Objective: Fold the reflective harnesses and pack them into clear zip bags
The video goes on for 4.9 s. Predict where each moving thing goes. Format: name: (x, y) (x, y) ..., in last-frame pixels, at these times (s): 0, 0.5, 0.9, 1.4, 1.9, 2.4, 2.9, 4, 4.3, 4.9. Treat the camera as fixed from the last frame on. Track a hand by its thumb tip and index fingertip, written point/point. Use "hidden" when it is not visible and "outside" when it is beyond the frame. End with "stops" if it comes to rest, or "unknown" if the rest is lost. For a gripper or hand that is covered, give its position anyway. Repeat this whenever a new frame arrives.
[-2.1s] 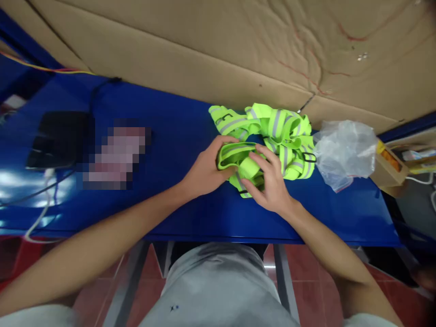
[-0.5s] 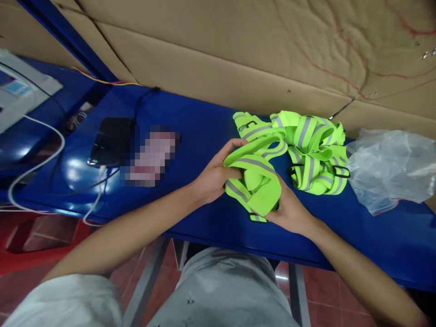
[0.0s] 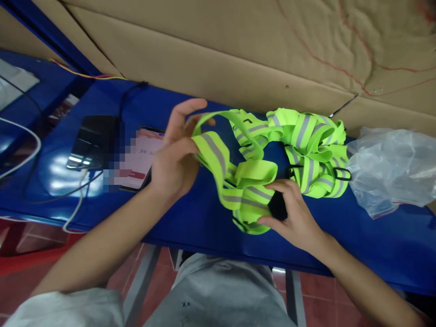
neon green reflective harness with black buckle: (242, 183) (234, 168) (229, 190) (220, 180) (249, 192) (254, 195) (241, 196) (296, 171) (318, 169) (280, 203)
left hand: (207, 137)/(207, 107) (246, 223)/(262, 212) (237, 202)/(240, 172) (256, 207)/(276, 177) (243, 179)/(271, 164) (251, 193)/(265, 172) (253, 171)/(252, 165) (245, 201)/(248, 175) (255, 225)/(273, 201) (263, 170)/(249, 173)
right hand: (255, 219)/(266, 188) (257, 219)/(246, 210) (260, 215)/(247, 204) (252, 226)/(271, 176) (279, 193)/(273, 175) (286, 187)/(285, 166) (265, 212)/(270, 186) (376, 178)/(368, 168) (408, 181)/(395, 171) (383, 169)/(359, 171)

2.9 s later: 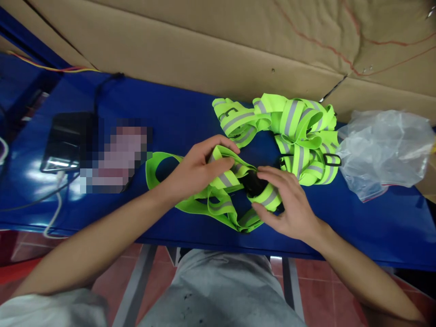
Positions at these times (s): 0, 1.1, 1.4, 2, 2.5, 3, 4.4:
neon green reflective harness with black buckle: (228, 189) (283, 159) (305, 155) (267, 193) (247, 197) (234, 211) (230, 222)
left hand: (239, 161)/(238, 155) (234, 193)/(236, 167) (242, 216)/(258, 191) (243, 158)/(233, 163) (246, 167)/(250, 131) (249, 183)/(253, 176) (247, 197)/(253, 183)
right hand: (254, 203)/(257, 177) (362, 160)/(355, 151) (395, 161)/(382, 151) (370, 150)/(346, 155) (309, 186)/(305, 169) (270, 191)/(267, 168) (252, 204)/(256, 173)

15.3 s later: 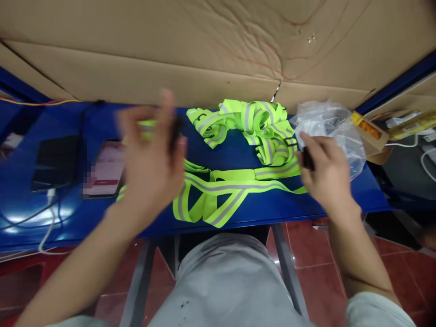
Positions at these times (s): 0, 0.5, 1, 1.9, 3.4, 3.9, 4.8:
neon green reflective harness with black buckle: (218, 186) (227, 179) (227, 180) (227, 180) (223, 164) (222, 135) (235, 118)
left hand: (193, 146)/(183, 101) (217, 152)/(232, 130) (215, 153)/(232, 129) (215, 154)/(234, 132) (204, 126)/(209, 102) (227, 30)/outside (271, 79)/(271, 90)
right hand: (299, 160)/(300, 134) (253, 157)/(245, 131) (251, 161)/(242, 133) (244, 162)/(249, 128) (267, 119)/(258, 105) (236, 59)/(237, 39) outside

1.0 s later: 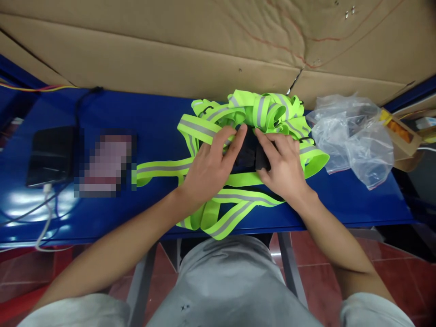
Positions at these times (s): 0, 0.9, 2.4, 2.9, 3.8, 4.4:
neon green reflective harness with black buckle: (235, 183) (235, 184) (234, 170) (239, 139) (259, 116) (234, 151)
left hand: (222, 153)/(244, 126) (223, 155)/(246, 129) (213, 123)/(221, 92) unknown
right hand: (263, 163)/(255, 131) (255, 164)/(265, 125) (294, 117)/(280, 98) unknown

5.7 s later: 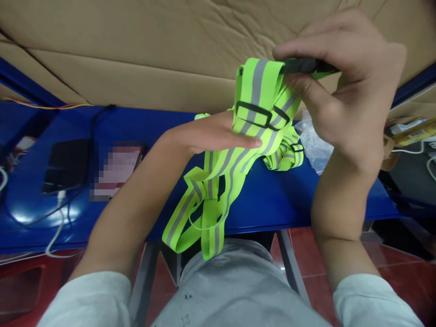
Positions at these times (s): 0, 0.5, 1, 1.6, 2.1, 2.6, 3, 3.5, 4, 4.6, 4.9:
neon green reflective harness with black buckle: (242, 145) (244, 134) (240, 126) (239, 117) (236, 116) (247, 112) (248, 115) (265, 115) (245, 117) (252, 109) (248, 109)
left hand: (265, 147)/(266, 140) (274, 88)/(275, 69) (260, 37)/(265, 77) (262, 69)/(262, 68) (255, 70)/(259, 62) (273, 94)/(264, 45) (270, 105)/(262, 66) (281, 132)/(291, 130) (269, 89)/(274, 104) (270, 87)/(291, 107) (253, 60)/(298, 80)
right hand: (298, 73)/(275, 54) (263, 83)/outside (322, 55)/(268, 85) (279, 55)/(274, 48) (271, 54)/(265, 40) (271, 60)/(255, 45) (260, 121)/(248, 71) (300, 82)/(262, 51) (280, 130)/(267, 45) (281, 82)/(257, 55) (267, 102)/(244, 64)

